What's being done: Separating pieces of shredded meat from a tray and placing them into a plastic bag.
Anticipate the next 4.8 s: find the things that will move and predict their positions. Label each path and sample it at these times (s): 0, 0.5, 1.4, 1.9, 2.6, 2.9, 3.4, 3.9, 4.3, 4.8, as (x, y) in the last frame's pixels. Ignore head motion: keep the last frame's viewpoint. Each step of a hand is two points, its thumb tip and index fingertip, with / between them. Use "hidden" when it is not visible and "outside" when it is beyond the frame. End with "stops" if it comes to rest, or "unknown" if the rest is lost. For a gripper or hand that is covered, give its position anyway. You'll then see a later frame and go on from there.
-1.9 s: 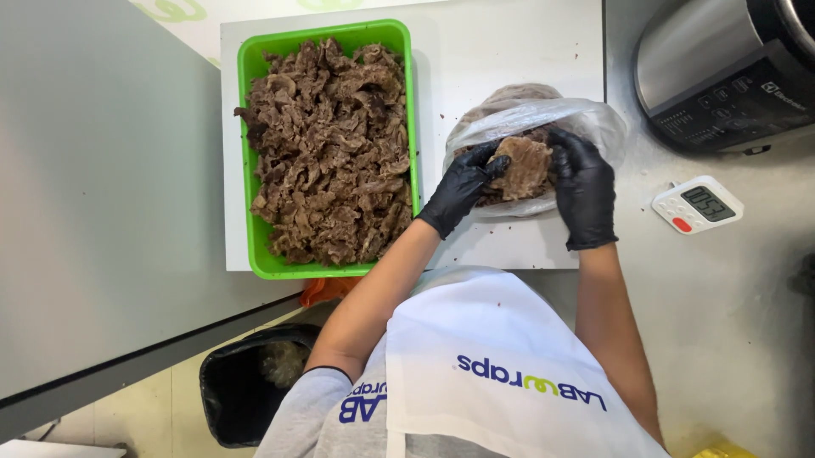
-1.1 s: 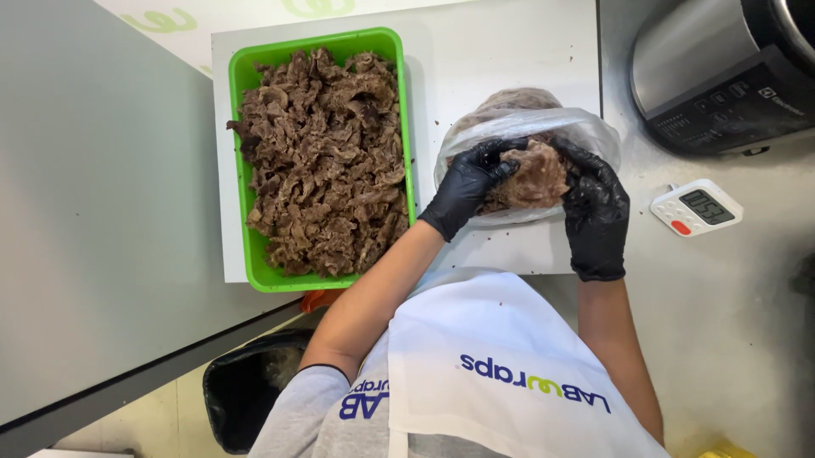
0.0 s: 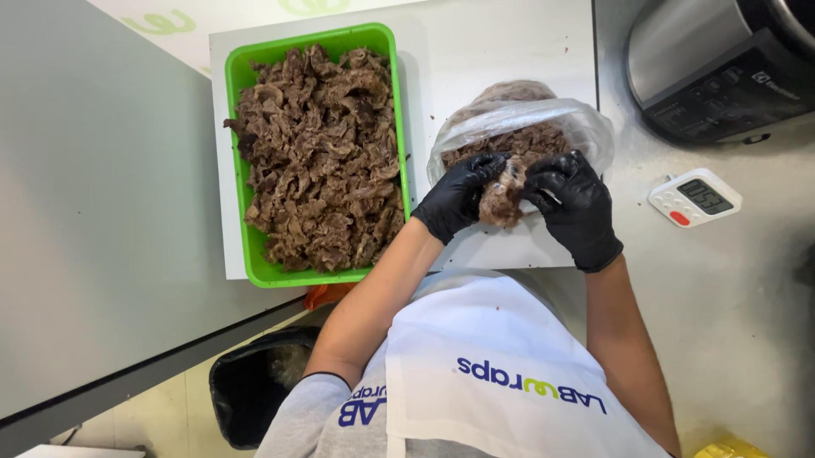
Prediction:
piece of cooked meat: (503, 195) (490, 189) (505, 176) (508, 169) (506, 165) (508, 161) (500, 146) (499, 152) (507, 158) (512, 164)
left hand: (506, 159)/(509, 155) (508, 148)/(508, 146) (519, 197)/(502, 162) (501, 183)/(499, 162) (504, 172)/(497, 160) (502, 169)/(496, 155) (487, 156)/(479, 143) (500, 149)/(494, 140) (509, 168)/(505, 155) (494, 159)/(490, 148)
right hand: (516, 190)/(523, 181) (508, 192)/(512, 181) (525, 169)/(523, 159) (519, 176)/(529, 159) (529, 163)/(530, 153) (536, 152)/(535, 151) (536, 154)/(524, 143) (511, 170)/(516, 170) (518, 163)/(525, 152) (529, 161)/(532, 153)

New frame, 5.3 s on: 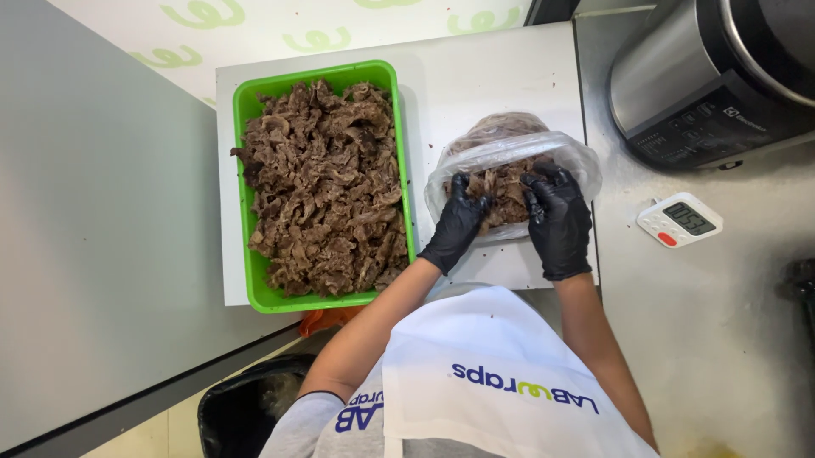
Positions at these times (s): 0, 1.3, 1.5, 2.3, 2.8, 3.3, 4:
piece of cooked meat: (504, 193) (506, 201) (505, 202) (471, 189) (550, 169) (529, 176) (571, 166)
left hand: (496, 191)/(479, 175) (508, 181)/(516, 188) (497, 171)/(501, 174) (458, 151)/(474, 152) (506, 181)/(498, 155) (530, 205)/(521, 188) (498, 200)/(496, 178)
right hand: (524, 193)/(518, 179) (512, 213)/(520, 198) (513, 222)/(528, 207) (515, 194)/(513, 177) (542, 183)/(549, 172) (526, 186)/(542, 182) (568, 169)/(578, 170)

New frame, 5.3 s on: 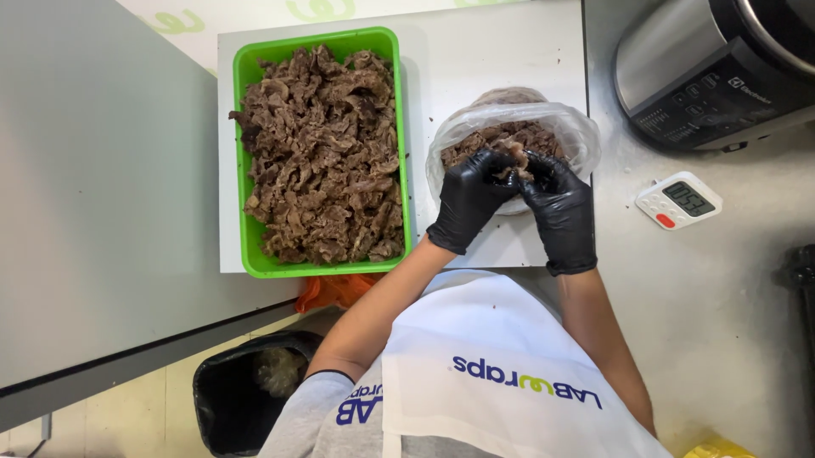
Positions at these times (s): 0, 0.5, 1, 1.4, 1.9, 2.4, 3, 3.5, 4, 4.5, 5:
piece of cooked meat: (513, 159) (528, 178) (531, 170) (560, 156) (539, 149) (537, 165) (554, 164) (546, 169) (541, 169) (526, 167) (527, 177)
left hand: (525, 167)/(517, 160) (506, 156)/(504, 150) (517, 179)/(515, 173) (492, 153)/(493, 137) (524, 171)/(522, 154) (516, 173)/(512, 161) (493, 158)/(494, 149) (518, 176)/(520, 170) (515, 165)/(512, 163) (495, 158)/(498, 140) (522, 164)/(521, 157)
right hand: (513, 178)/(524, 158) (535, 173)/(531, 168) (530, 161)/(533, 156) (556, 155)/(562, 151) (530, 159)/(546, 151) (524, 176)/(527, 155) (548, 173)/(551, 163) (527, 177)/(542, 161) (526, 178)/(538, 164) (519, 184)/(531, 167) (529, 180)/(528, 175)

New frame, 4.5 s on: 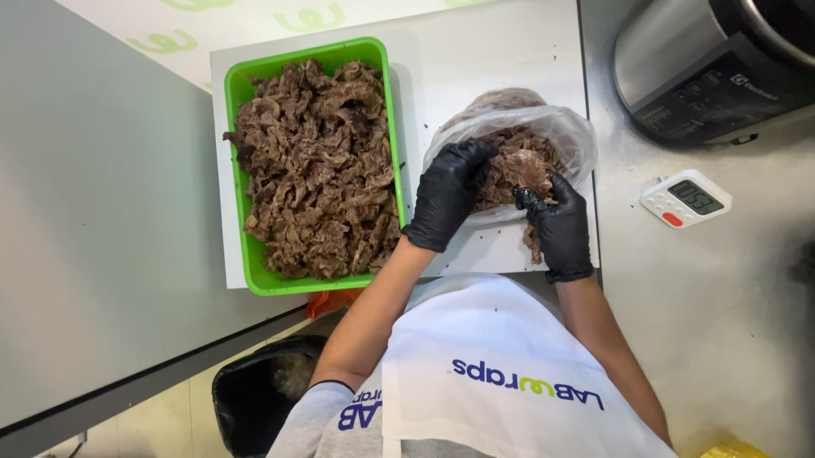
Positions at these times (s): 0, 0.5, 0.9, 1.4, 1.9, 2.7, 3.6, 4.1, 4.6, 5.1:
piece of cooked meat: (525, 173) (526, 183) (524, 182) (509, 168) (479, 153) (476, 155) (489, 160) (473, 159) (499, 172) (498, 170)
left hand: (491, 166)/(494, 148) (519, 172)/(518, 165) (491, 147)/(487, 146) (506, 166)/(508, 160) (490, 163)/(478, 149) (504, 160)/(492, 155) (499, 170)/(493, 162) (489, 164)/(482, 157) (508, 190)/(485, 164) (485, 169)/(477, 158)
right hand: (518, 189)/(531, 171) (529, 185)/(528, 180) (533, 182)/(530, 177) (523, 177)/(520, 165) (497, 163)/(501, 151) (534, 150)/(540, 151) (501, 171)/(506, 163) (529, 155)/(536, 152) (538, 150)/(533, 131) (524, 162)/(539, 150)

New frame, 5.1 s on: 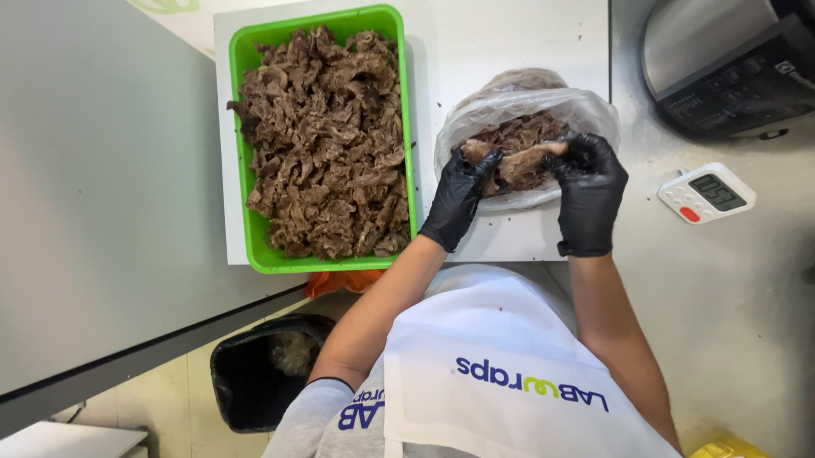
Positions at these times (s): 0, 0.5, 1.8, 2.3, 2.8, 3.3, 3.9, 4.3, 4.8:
piece of cooked meat: (512, 160) (496, 166) (497, 167) (460, 123) (505, 159) (506, 161) (507, 160) (510, 167) (507, 160)
left hand: (498, 158)/(490, 146) (503, 160)/(488, 156) (511, 158)/(502, 162) (465, 122)/(465, 126) (515, 168)/(497, 151) (519, 177)/(504, 164) (520, 166)/(503, 145) (526, 179)/(512, 154) (509, 158)/(503, 159)
right hand: (540, 152)/(557, 141) (525, 178)/(528, 182) (520, 172)/(529, 166) (519, 182)/(526, 186) (515, 167)/(527, 146) (535, 161)/(544, 144) (524, 169)/(539, 151) (524, 173)/(536, 157) (539, 164)/(540, 152)

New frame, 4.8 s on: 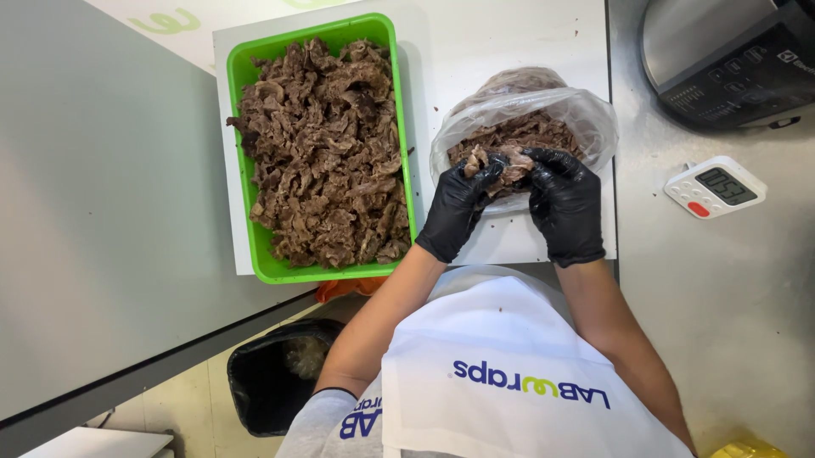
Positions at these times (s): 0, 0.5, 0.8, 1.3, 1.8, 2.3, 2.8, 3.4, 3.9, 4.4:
piece of cooked meat: (499, 164) (489, 168) (487, 168) (509, 171) (463, 152) (472, 158) (482, 150) (494, 154) (488, 158) (494, 162)
left hand: (500, 163)/(495, 164) (514, 176)/(500, 167) (509, 166)/(500, 167) (489, 163)/(489, 165) (471, 150)/(473, 146) (496, 150)/(491, 145) (498, 158)/(489, 153) (482, 193)/(498, 152) (468, 158)/(479, 150) (483, 194)/(497, 159)
right hand: (532, 167)/(533, 154) (511, 173)/(515, 168) (510, 171)/(512, 171) (552, 165)/(547, 156) (514, 168)/(511, 147) (498, 163)/(499, 153) (499, 165)/(501, 159) (518, 165)/(523, 157) (499, 164)/(513, 141) (527, 154)/(528, 142)

